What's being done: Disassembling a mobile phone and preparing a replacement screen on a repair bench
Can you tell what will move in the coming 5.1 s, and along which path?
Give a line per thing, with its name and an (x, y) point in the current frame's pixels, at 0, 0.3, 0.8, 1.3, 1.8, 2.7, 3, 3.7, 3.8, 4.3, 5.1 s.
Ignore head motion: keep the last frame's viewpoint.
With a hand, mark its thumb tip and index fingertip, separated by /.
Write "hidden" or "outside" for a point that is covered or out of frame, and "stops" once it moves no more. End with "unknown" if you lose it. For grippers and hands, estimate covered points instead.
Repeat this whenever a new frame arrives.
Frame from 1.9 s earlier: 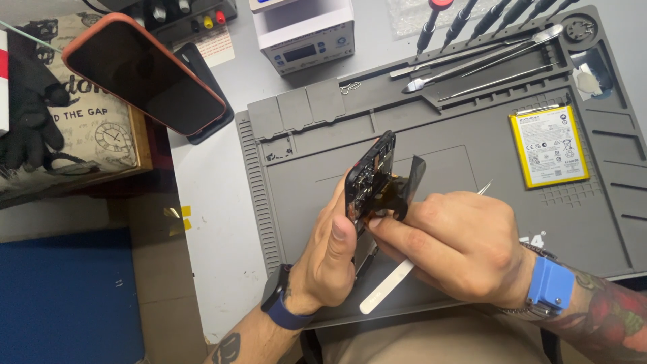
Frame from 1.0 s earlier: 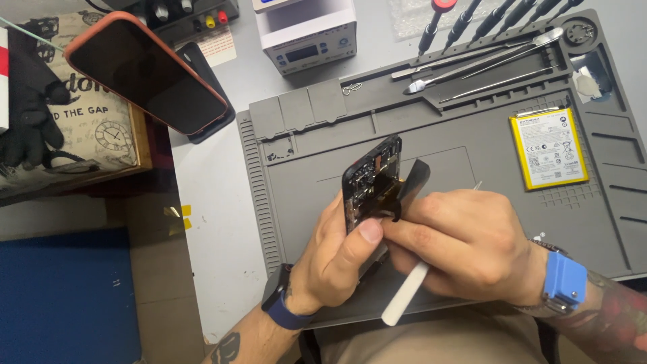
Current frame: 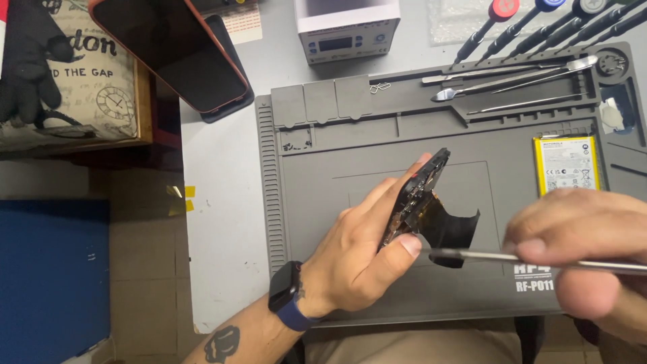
opened black phone chassis: (414, 202) (412, 202) (412, 202) (413, 205) (417, 211) (410, 219) (407, 217) (384, 214) (380, 210) (370, 206) (382, 215)
metal tweezers: (546, 262) (527, 228) (522, 238) (522, 244) (527, 261) (540, 305) (529, 310) (596, 171) (541, 137) (467, 171) (455, 175)
left hand: (412, 238)/(422, 158) (411, 236)/(420, 157) (409, 239)/(421, 157) (410, 240)/(422, 160) (414, 258)/(428, 162) (402, 225)/(430, 216) (400, 220)/(427, 215) (376, 207)/(421, 201) (372, 204)/(419, 194) (367, 194)/(410, 177) (368, 197)/(415, 168)
right hand: (580, 294)/(526, 251) (544, 255)/(491, 219) (511, 269)/(469, 222) (494, 277)/(459, 230) (486, 287)/(456, 245) (447, 295)/(445, 264) (447, 295)/(449, 266) (580, 185)/(590, 178) (530, 160)/(544, 146) (425, 198)/(432, 184) (387, 219)/(386, 208)

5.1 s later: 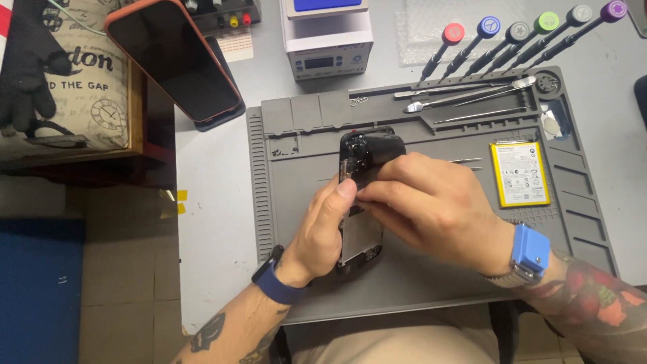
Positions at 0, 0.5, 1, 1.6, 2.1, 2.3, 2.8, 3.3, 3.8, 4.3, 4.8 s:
opened black phone chassis: (362, 200) (350, 191) (343, 187) (340, 186) (330, 181) (329, 182) (333, 184) (334, 186) (340, 187) (335, 183) (343, 187)
metal tweezers: (455, 161) (455, 161) (455, 161) (455, 161) (455, 161) (455, 161) (455, 161) (455, 161) (425, 169) (483, 87) (466, 91)
left hand: (349, 182)/(389, 161) (356, 185)/(381, 167) (348, 183)/(370, 165) (343, 181)/(359, 165) (336, 177)/(356, 162) (335, 175)/(355, 162) (338, 176)/(360, 164) (337, 173)/(364, 161) (342, 177)/(370, 161) (336, 178)/(366, 161) (345, 181)/(377, 168)
right hand: (366, 203)/(365, 193) (365, 232)/(367, 219) (373, 251)/(372, 236) (371, 240)/(375, 235) (369, 235)/(369, 230) (368, 236)/(367, 228) (374, 236)/(377, 237) (374, 235)/(376, 222) (417, 179)/(415, 153) (490, 92)/(495, 87) (476, 97)/(480, 91)

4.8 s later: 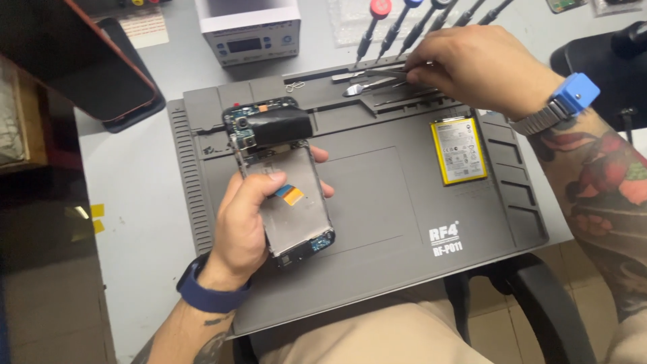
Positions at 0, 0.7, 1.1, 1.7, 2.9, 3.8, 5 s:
opened black phone chassis: (280, 182) (299, 179) (312, 152) (326, 172) (300, 202) (334, 227) (313, 189)
replacement screen with flex cable: hidden hidden hidden (352, 163) (373, 162) (405, 143) (327, 136)
left hand: (280, 176)/(317, 158) (268, 166)/(305, 135) (322, 178)/(252, 102) (369, 217)/(295, 98) (346, 235)/(274, 133) (354, 270)/(295, 195) (349, 198)/(265, 120)
right hand: (412, 75)/(416, 69) (333, 172)/(319, 168) (343, 166)/(335, 147) (342, 217)/(330, 144) (370, 176)/(371, 158) (405, 157)/(408, 125) (338, 180)/(340, 174)

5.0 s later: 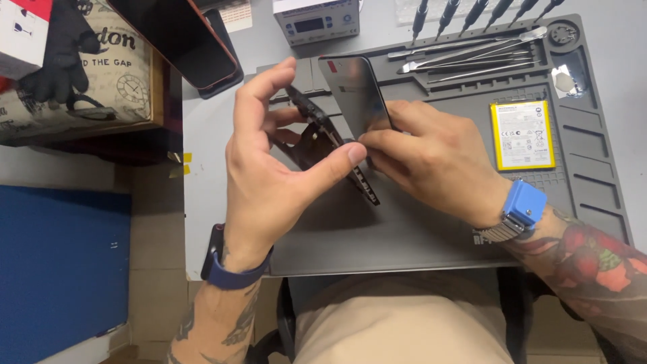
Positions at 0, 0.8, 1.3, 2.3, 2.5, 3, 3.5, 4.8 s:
opened black phone chassis: (330, 142) (333, 162) (390, 150) stops
replacement screen with flex cable: (358, 103) (440, 67) (579, 45) (421, 225) (405, 220) (376, 215) (309, 211) (262, 209)
small red pull tab: (332, 67) (410, 10) outside (366, 229) (353, 218) (322, 207) (265, 180) (381, 198)
left hand: (357, 150)/(292, 75) (341, 198)/(285, 135) (379, 189)/(348, 128) (330, 185)/(326, 146) (327, 211)/(325, 183) (328, 242)/(314, 157) (302, 204)/(342, 169) (279, 204)/(275, 155)
right hand: (365, 146)/(368, 141) (430, 100)/(431, 94) (543, 92)/(554, 85) (422, 224)/(397, 194) (411, 222)/(391, 191) (384, 210)/(373, 187) (348, 195)/(358, 175) (314, 115)/(297, 98)

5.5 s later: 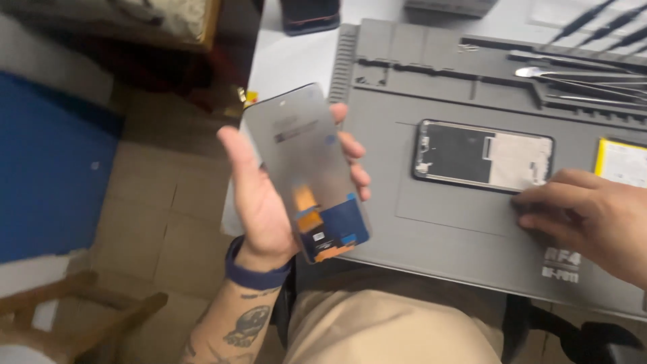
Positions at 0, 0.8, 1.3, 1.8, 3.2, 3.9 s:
replacement screen with flex cable: (307, 174) (292, 159) (266, 159) (167, 167) (302, 157) (284, 194)
left hand: (220, 134)/(342, 113) (204, 126)/(298, 104) (169, 137)/(265, 100) (59, 170)/(154, 107) (342, 184)/(349, 173) (361, 211)/(370, 201)
right hand: (525, 220)/(520, 202) (535, 217)/(532, 197) (528, 212)/(531, 205) (298, 124)/(299, 117) (392, 146)/(370, 170) (410, 211)/(401, 196)

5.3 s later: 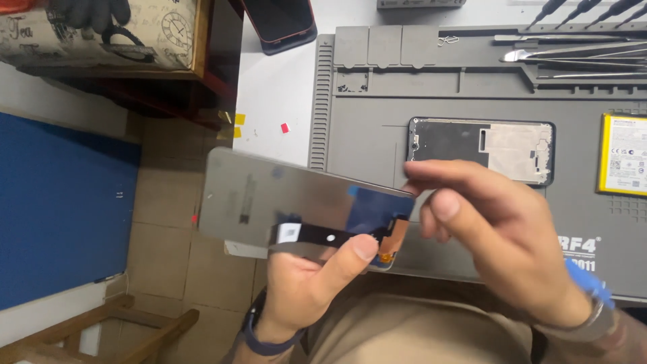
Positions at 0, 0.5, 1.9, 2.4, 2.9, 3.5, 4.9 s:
replacement screen with flex cable: (306, 210) (446, 238) (470, 231) stops
left hand: (369, 238)/(343, 252) (352, 212)/(345, 169) (452, 254)/(450, 232) (487, 291)/(484, 251) (538, 267)/(518, 217) (496, 264)/(512, 208) (577, 312)/(597, 279)
right hand: (437, 205)/(408, 183) (532, 226)/(508, 235) (605, 253)/(586, 230) (627, 269)/(633, 228) (627, 259)/(624, 227) (610, 248)/(602, 222) (602, 243)/(605, 223)

